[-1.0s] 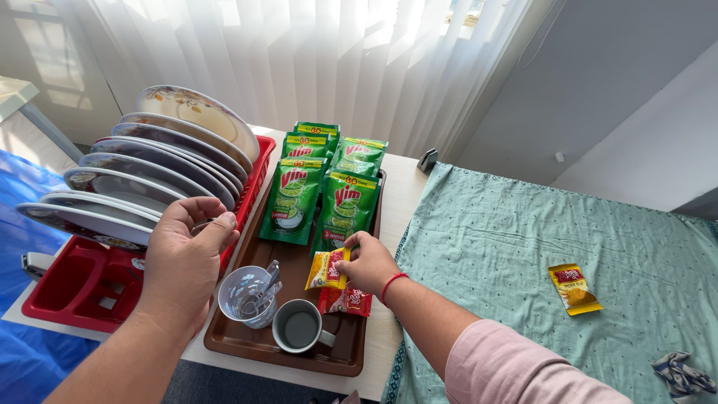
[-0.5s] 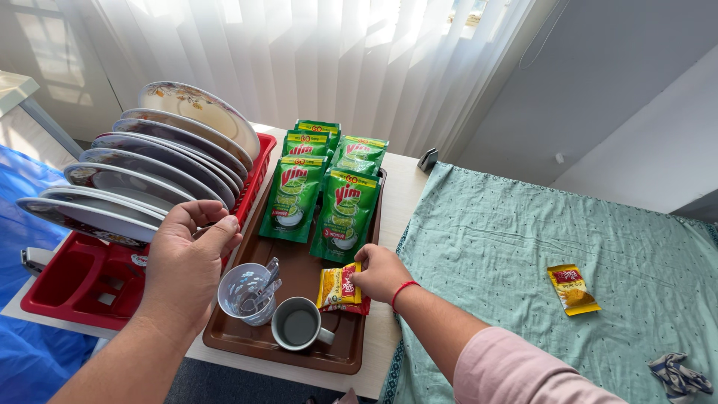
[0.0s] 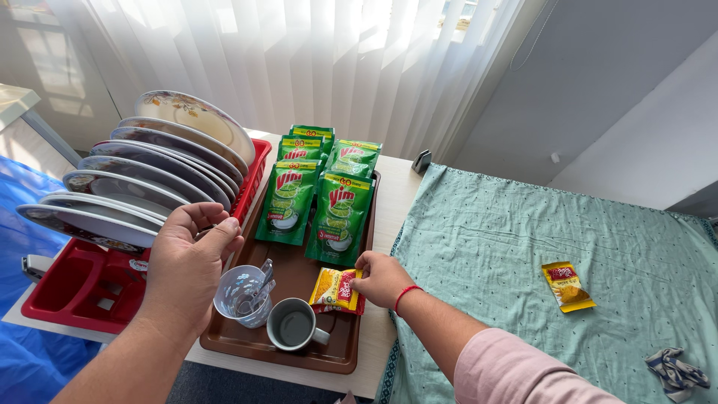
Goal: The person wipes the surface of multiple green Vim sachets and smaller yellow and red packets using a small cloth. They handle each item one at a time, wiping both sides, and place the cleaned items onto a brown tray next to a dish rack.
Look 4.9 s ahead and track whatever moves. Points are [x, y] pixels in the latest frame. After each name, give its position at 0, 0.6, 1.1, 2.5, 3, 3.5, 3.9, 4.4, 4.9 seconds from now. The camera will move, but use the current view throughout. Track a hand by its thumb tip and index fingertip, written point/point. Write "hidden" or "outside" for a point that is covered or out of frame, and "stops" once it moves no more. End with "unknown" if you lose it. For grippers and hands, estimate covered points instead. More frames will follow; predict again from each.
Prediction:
small yellow packet with red label: [337, 290] [311, 293] stops
small yellow packet with red label: [567, 286] [567, 286] [565, 282] [538, 237] [463, 239] [386, 215] [338, 223] [310, 243] [305, 270]
left hand: [231, 218]/[227, 211] [261, 222]/[252, 212] [381, 227]/[373, 218] [451, 256]/[436, 258] [410, 232]/[413, 235] [358, 210]/[355, 209] [270, 197]/[267, 192] [221, 197]/[221, 194] [215, 203]/[215, 199]
right hand: [353, 284]/[358, 270] [386, 284]/[391, 274] [543, 290]/[558, 274] [499, 232]/[506, 223] [451, 234]/[448, 232] [404, 220]/[404, 218] [365, 227]/[371, 219] [337, 248]/[345, 236] [328, 270]/[338, 256]

